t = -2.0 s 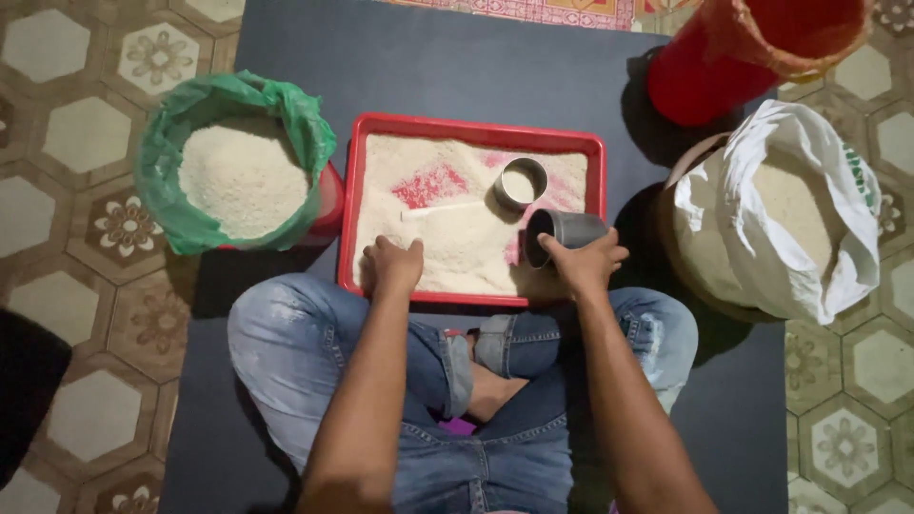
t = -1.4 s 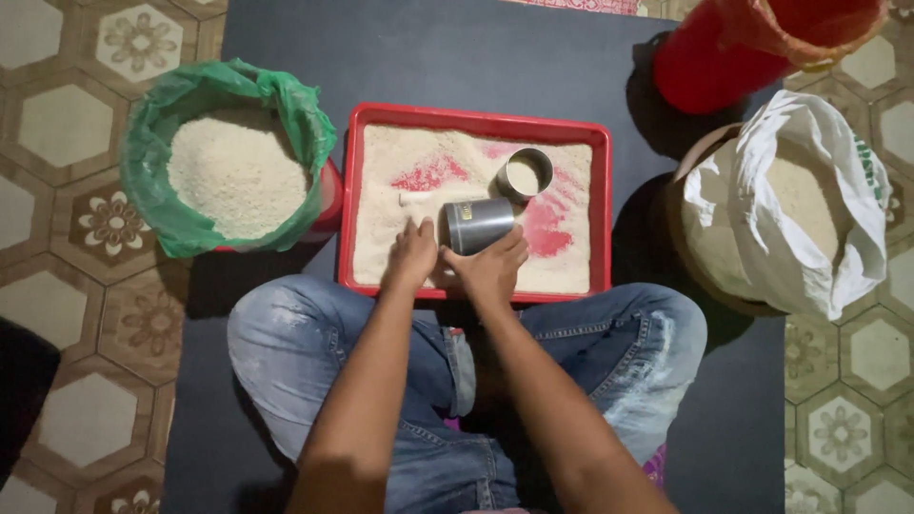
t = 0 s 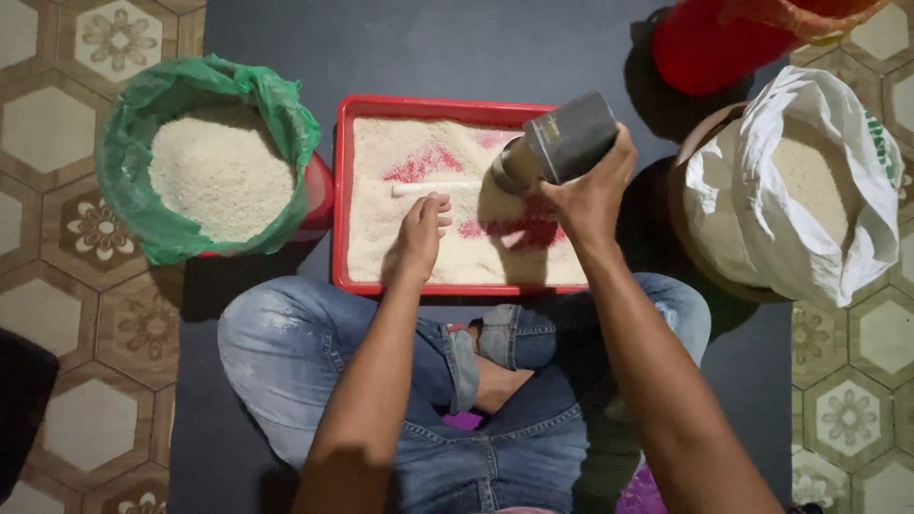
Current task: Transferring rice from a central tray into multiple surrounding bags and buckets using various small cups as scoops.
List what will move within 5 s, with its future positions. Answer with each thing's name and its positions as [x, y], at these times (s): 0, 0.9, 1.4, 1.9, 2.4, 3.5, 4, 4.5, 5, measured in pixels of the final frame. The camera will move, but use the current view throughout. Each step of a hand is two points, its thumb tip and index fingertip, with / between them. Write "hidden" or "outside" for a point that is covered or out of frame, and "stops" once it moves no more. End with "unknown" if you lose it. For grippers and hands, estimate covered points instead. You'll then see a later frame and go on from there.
large dark gray metal cup: [573, 137] [550, 138] [549, 183] [562, 196] [567, 200] [582, 199] stops
white leveling tube: [436, 188] [436, 188] [443, 189] [445, 185] [459, 202] [485, 212] [513, 224] [530, 229] [520, 248]
left hand: [435, 196]/[447, 197] [431, 195]/[444, 199] [408, 189]/[406, 172] [393, 208]/[401, 198] [414, 236]/[417, 211] [461, 229]/[450, 209] [470, 243]/[465, 211] [469, 238]/[471, 211] [447, 244]/[460, 218]
right hand: [546, 183]/[618, 121] [537, 187]/[586, 115] [531, 236]/[590, 164] [529, 233]/[607, 189] [532, 232]/[609, 196] [548, 220]/[623, 202] [548, 216]/[625, 200] stops

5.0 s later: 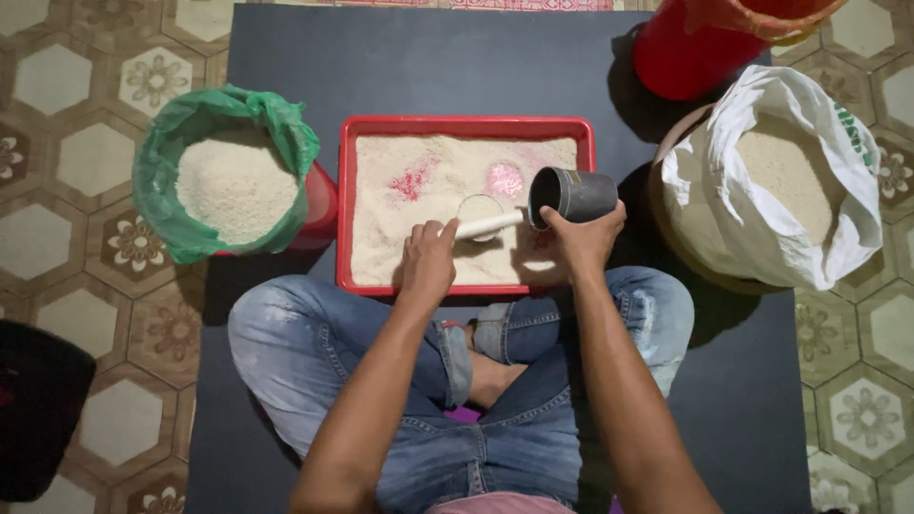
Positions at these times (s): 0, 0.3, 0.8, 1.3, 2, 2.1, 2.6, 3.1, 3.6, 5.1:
large dark gray metal cup: [573, 197] [572, 196] [568, 203] [562, 203] [560, 205] [561, 205] [563, 200] [567, 219] [559, 221] [573, 171]
small shiny steel cup: [480, 217] [480, 217] [484, 218] [453, 194] [254, 142] [249, 141] [261, 146] [412, 203] [406, 214] [503, 193]
white leveling tube: [486, 226] [470, 266] [449, 257] stops
left hand: [445, 248]/[457, 224] [434, 275]/[446, 249] [499, 247]/[462, 197] [483, 207]/[427, 164] [205, 119]/[218, 127] [195, 123]/[216, 128] [232, 121]/[198, 122] [404, 183]/[378, 190] [426, 233]/[387, 192] [508, 233]/[516, 215]
right hand: [543, 213]/[616, 200] [542, 212]/[613, 200] [538, 219]/[612, 202] [533, 220]/[606, 201] [529, 221]/[603, 200] [531, 220]/[603, 201] [537, 205]/[607, 200] [534, 225]/[610, 201] [525, 242]/[600, 211] [539, 202]/[632, 163]

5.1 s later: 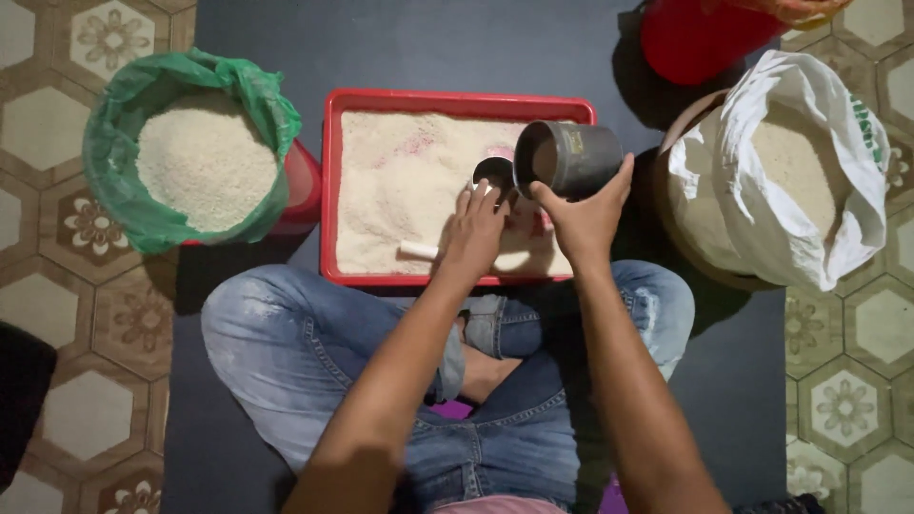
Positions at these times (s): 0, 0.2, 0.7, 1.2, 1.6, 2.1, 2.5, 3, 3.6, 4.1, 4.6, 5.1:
large dark gray metal cup: [568, 158] [566, 151] [533, 147] [563, 200] [514, 220] [525, 238] [443, 235] [474, 231] [556, 175] [548, 141] [535, 139] [553, 145]
small shiny steel cup: [494, 178] [473, 184] stops
white leveling tube: [428, 253] [428, 253] [441, 263] [423, 203] [375, 204] [363, 202] stops
left hand: [497, 219]/[506, 202] [481, 240]/[491, 213] [453, 251]/[454, 258] [419, 216]/[422, 198] [415, 222]/[404, 210] [418, 229]/[378, 229] [404, 221]/[391, 234] [440, 199]/[438, 207] [414, 215]/[411, 214] [407, 216]/[400, 214] [413, 211]/[377, 197] [444, 216]/[422, 188]
right hand: [532, 190]/[631, 153] [532, 201]/[625, 140] [512, 208]/[581, 129] [539, 243]/[610, 177] [490, 255]/[549, 194] [487, 259]/[550, 220] [407, 264]/[473, 216] [447, 249]/[511, 235] [519, 206]/[612, 164] [520, 192]/[592, 116] [515, 195]/[572, 109] [521, 194]/[594, 122]

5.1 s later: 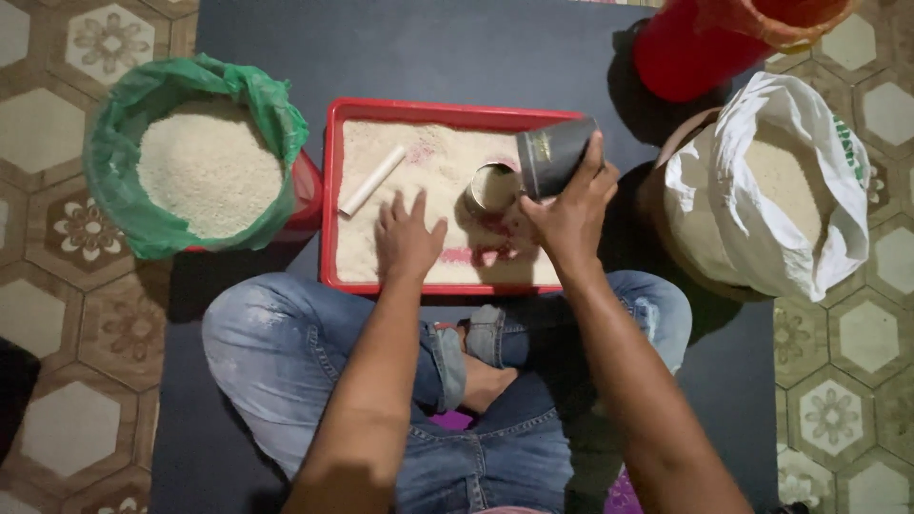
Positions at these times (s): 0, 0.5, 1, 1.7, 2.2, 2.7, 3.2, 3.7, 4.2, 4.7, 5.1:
large dark gray metal cup: [557, 156] [551, 188] [496, 238] [502, 231] [521, 196] [512, 173] [507, 167] [562, 200] [557, 201] stops
small shiny steel cup: [493, 191] [493, 191] [493, 191] [454, 187] [465, 202] stops
white leveling tube: [373, 180] [373, 180] [373, 180] [373, 180] [373, 180] [376, 171] [397, 192] [416, 198] [425, 201] [444, 192] [451, 193]
left hand: [445, 224]/[422, 195] [470, 248]/[452, 220] [430, 218]/[404, 231] [445, 211]/[446, 187] [463, 228]/[463, 223] [383, 212]/[361, 185] [404, 230]/[386, 219] [419, 222]/[409, 205] [432, 231]/[419, 207] [435, 225]/[428, 193] [438, 225]/[431, 194]
right hand: [524, 203]/[599, 135] [511, 219]/[589, 171] [457, 262]/[522, 224] [486, 243]/[547, 216] [491, 224]/[565, 171] [494, 225]/[544, 143] [491, 229]/[533, 143] [529, 237]/[607, 183] [521, 233]/[602, 186] stops

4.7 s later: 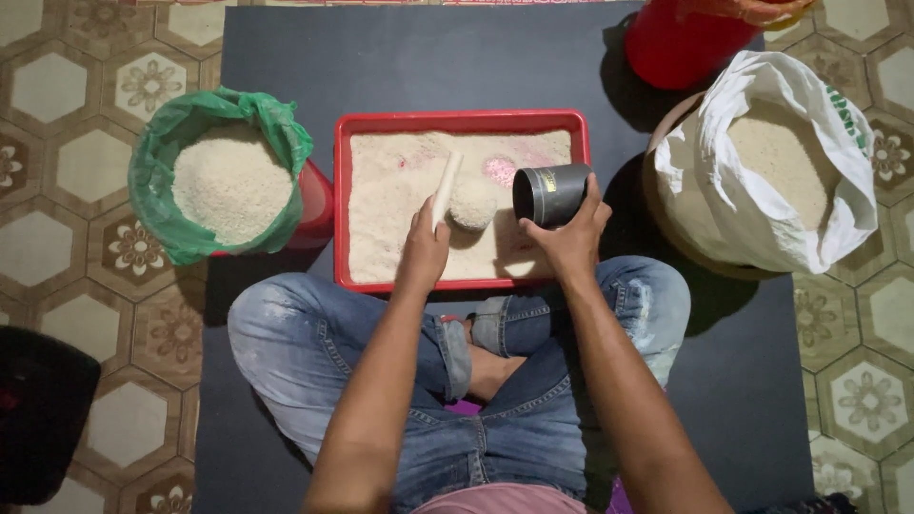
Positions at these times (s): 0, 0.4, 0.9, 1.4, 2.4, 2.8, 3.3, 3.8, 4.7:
white leveling tube: [444, 191] [451, 192] [462, 199] [475, 209] [478, 215] [480, 224] [461, 194] [474, 217] [461, 270]
left hand: [441, 225]/[434, 197] [445, 225]/[438, 197] [451, 233]/[450, 201] [457, 238]/[461, 212] [458, 239]/[462, 212] [458, 241]/[464, 224] [446, 229]/[444, 204] [451, 241]/[454, 220] [451, 280]/[443, 255]

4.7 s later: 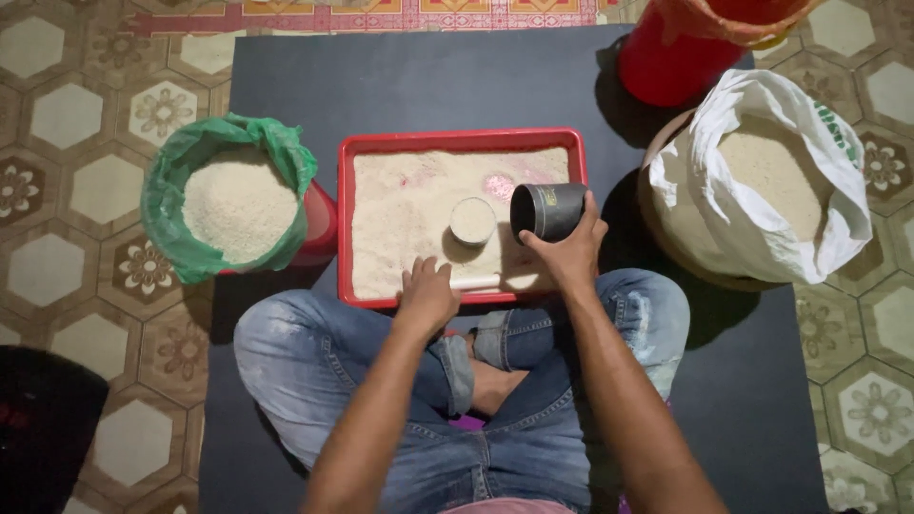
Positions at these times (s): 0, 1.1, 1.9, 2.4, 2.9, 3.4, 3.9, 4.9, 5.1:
small shiny steel cup: [471, 223] [471, 223] [471, 223] [471, 223] [475, 223] [433, 195] [277, 158] [272, 169] [336, 177]
left hand: [453, 293]/[445, 269] [422, 287]/[411, 277] [420, 287]/[410, 278] [424, 272]/[410, 245] [490, 248]/[455, 202] [463, 212]/[408, 177] [256, 137]/[210, 139] [261, 147]/[207, 145] [327, 167]/[278, 156]
right hand: [521, 238]/[589, 193] [518, 245]/[575, 195] [516, 249]/[570, 200] [532, 236]/[585, 200] stops

